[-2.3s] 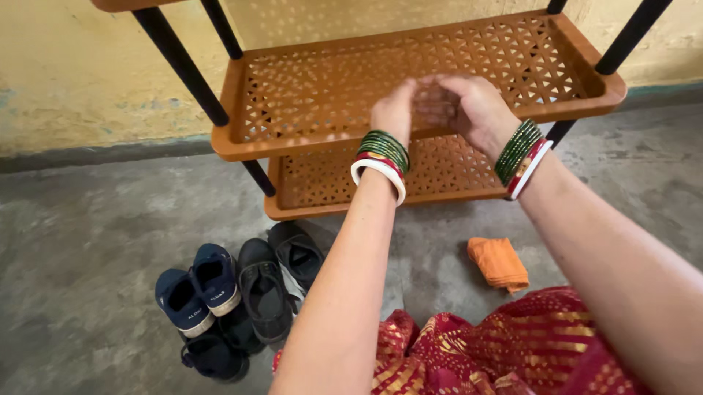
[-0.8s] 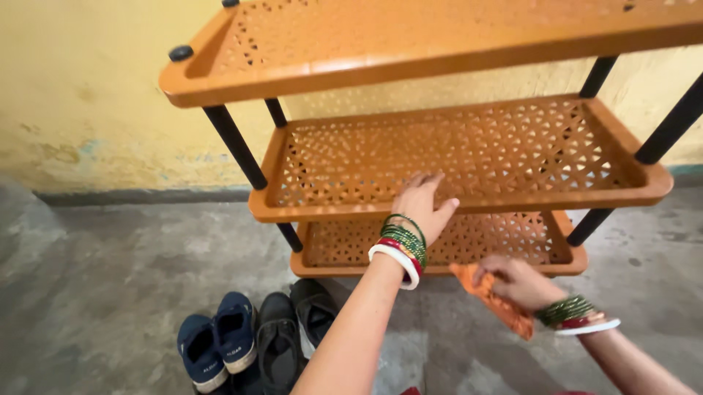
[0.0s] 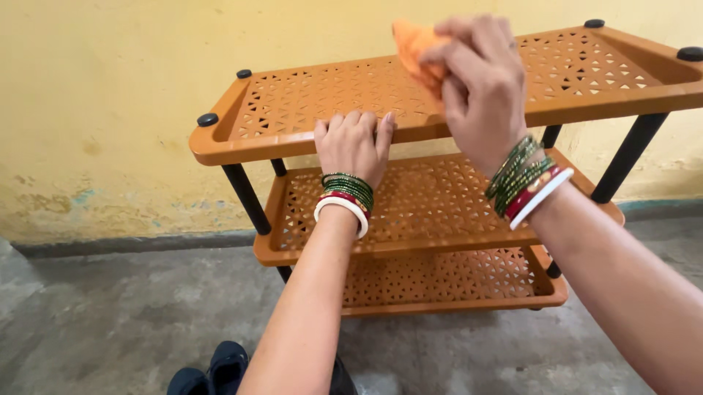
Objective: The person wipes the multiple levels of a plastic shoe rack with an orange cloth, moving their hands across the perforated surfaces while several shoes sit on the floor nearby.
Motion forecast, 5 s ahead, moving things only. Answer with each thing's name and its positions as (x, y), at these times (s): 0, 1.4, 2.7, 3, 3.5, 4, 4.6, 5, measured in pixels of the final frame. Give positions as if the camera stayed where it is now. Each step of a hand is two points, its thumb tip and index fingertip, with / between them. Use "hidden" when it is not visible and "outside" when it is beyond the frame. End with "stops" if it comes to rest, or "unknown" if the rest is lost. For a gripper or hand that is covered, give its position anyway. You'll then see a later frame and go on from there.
orange cloth: (422, 57) (447, 85) (443, 81) (380, 104) (380, 86) (365, 89) (337, 67) (266, 84)
left hand: (390, 115)/(373, 133) (381, 116)/(372, 108) (372, 113)/(367, 126) (364, 107)/(356, 113) (361, 109)/(354, 114) (362, 106)/(351, 105) (363, 105)/(357, 106) (366, 97)/(355, 95)
right hand: (457, 68)/(438, 64) (472, 81)/(474, 76) (454, 85)/(449, 67) (394, 119)/(380, 96) (397, 98)/(392, 87) (386, 106)/(362, 86) (353, 78)/(346, 52) (285, 84)/(268, 73)

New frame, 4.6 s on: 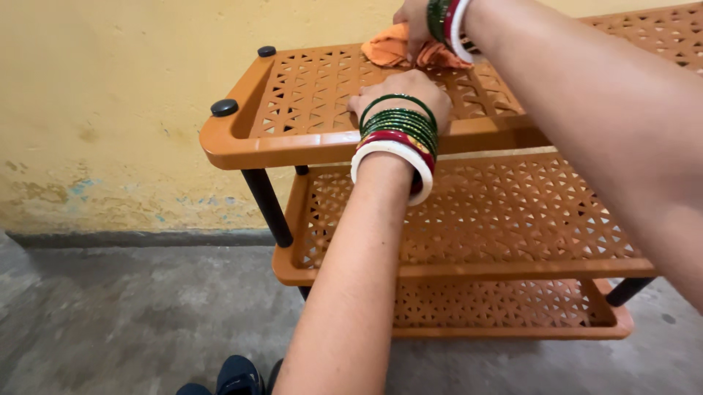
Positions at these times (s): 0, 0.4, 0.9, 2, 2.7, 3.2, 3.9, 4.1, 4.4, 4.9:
orange cloth: (404, 48) (312, 71) (473, 29) outside (674, 79) (568, 85) (356, 115) (347, 111) (361, 114) (386, 117)
left hand: (428, 100)/(416, 100) (433, 90)/(414, 86) (431, 95)/(415, 95) (535, 85)/(509, 101) (540, 74)/(508, 94) (515, 80)/(496, 76) (372, 98)/(315, 62) (310, 67)/(282, 49) (287, 65)/(261, 54) (283, 61)/(217, 38)
right hand: (403, 64)/(395, 32) (319, 70)/(298, 56) (450, 60)/(453, 51) outside/(684, 96) (676, 93)/(648, 90) (603, 93)/(564, 79) (361, 120)/(342, 106) (360, 129)/(337, 123) (277, 89)/(284, 93) (297, 117)/(283, 118)

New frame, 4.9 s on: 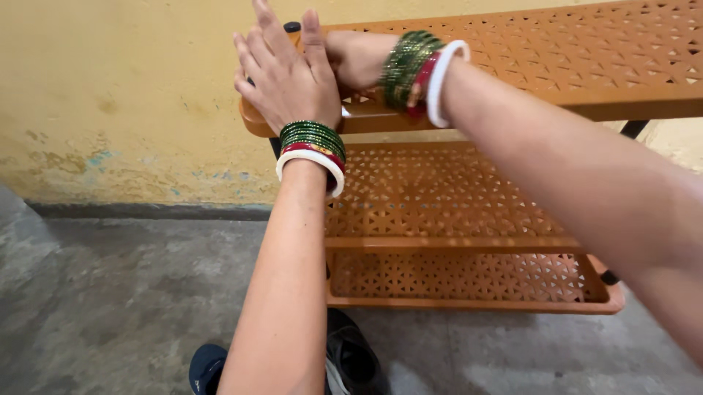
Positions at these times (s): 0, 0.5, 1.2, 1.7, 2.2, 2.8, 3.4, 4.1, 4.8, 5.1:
orange cloth: (406, 82) (430, 87) (580, 62) outside outside outside outside outside (631, 100) (667, 94)
left hand: (312, 20)/outside (319, 58)/(313, 86) (543, 64)/(500, 48) (551, 72)/(517, 76) (554, 71)/(521, 79) (548, 73)/(523, 71) (541, 72)/(514, 87) (537, 71)/(507, 92) (533, 54)/(500, 83) (523, 57)/(528, 29)
right hand: (320, 80)/(305, 80) (456, 90)/(428, 88) (626, 70)/(587, 52) outside outside outside outside outside (617, 134)/(622, 121) (662, 138)/(668, 119)

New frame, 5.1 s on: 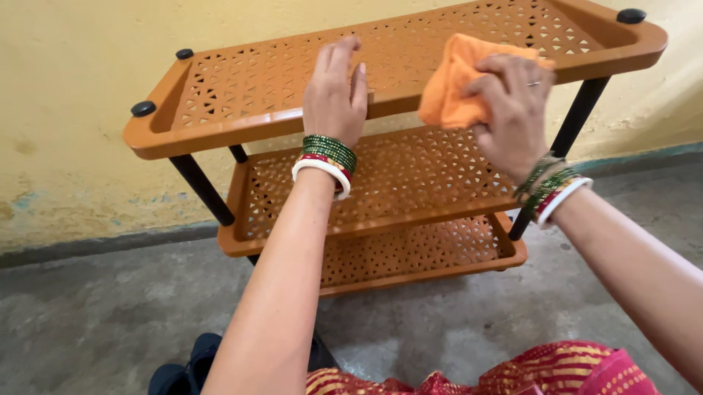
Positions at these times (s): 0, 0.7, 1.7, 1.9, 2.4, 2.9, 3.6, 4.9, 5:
orange cloth: (470, 80) (385, 98) (372, 104) (405, 94) (505, 68) (398, 103) (407, 138) (345, 101) (342, 99)
left hand: (357, 66)/(354, 44) (330, 91)/(319, 72) (326, 123)/(316, 97) (329, 121)/(318, 98) (328, 123)/(314, 97) (328, 125)/(314, 97) (325, 126)/(309, 97) stops
right hand: (477, 113)/(475, 98) (403, 123)/(386, 110) (391, 121)/(378, 119) (425, 125)/(412, 112) (497, 102)/(503, 82) (409, 134)/(399, 123) (424, 154)/(415, 149) (366, 104)/(353, 86) (360, 101)/(345, 80)

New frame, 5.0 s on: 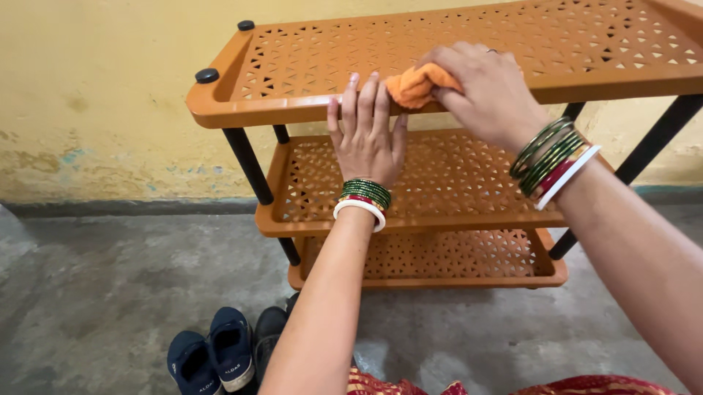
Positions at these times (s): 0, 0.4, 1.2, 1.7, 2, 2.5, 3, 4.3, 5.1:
orange cloth: (424, 86) (423, 75) (347, 89) (375, 99) (385, 131) (389, 170) (417, 189) (414, 178) (347, 178)
left hand: (402, 114)/(381, 79) (329, 100)/(313, 79) (328, 120)/(298, 82) (329, 169)/(307, 114) (336, 178)/(323, 135) (359, 191)/(346, 144) (380, 207)/(367, 171) (349, 200)/(338, 185) (342, 207)/(329, 180)
right hand: (443, 90)/(430, 66) (438, 83)/(441, 66) (359, 102)/(344, 85) (381, 128)/(358, 123) (398, 153)/(378, 148) (410, 193)/(389, 176) (437, 204)/(414, 188) (432, 193)/(408, 177) (370, 184)/(340, 178)

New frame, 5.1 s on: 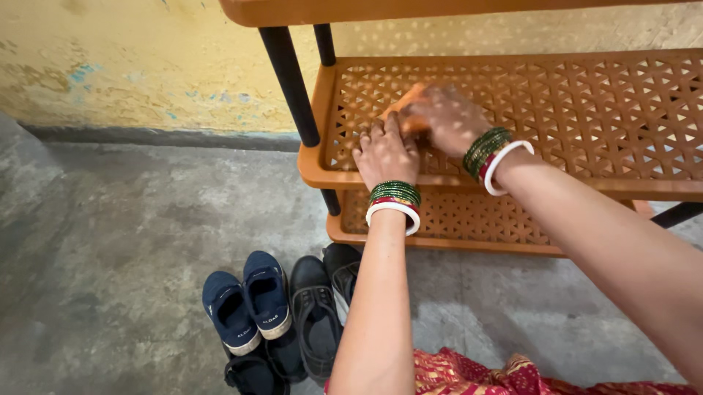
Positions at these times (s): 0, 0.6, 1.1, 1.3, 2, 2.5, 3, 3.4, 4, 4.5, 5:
orange cloth: (408, 110) (397, 95) (360, 86) (347, 98) (338, 87) (440, 68) (379, 107) (455, 165) (604, 124) (648, 117) (587, 131)
left hand: (401, 144)/(388, 110) (400, 147)/(368, 104) (388, 127)/(358, 103) (391, 130)/(355, 105) (397, 142)/(360, 112) (397, 145)/(384, 125) (381, 122)/(353, 113) (421, 121)/(403, 106) (466, 152)/(455, 133) (475, 152)/(454, 127) (543, 148)/(531, 108)
right hand: (435, 118)/(399, 109) (426, 124)/(398, 97) (365, 104)/(366, 72) (354, 119)/(328, 103) (354, 102)/(309, 95) (431, 79)/(438, 53) (383, 133)/(376, 102) (453, 166)/(436, 157) (598, 154)/(598, 116) (636, 148)/(627, 120) (586, 171)/(567, 131)

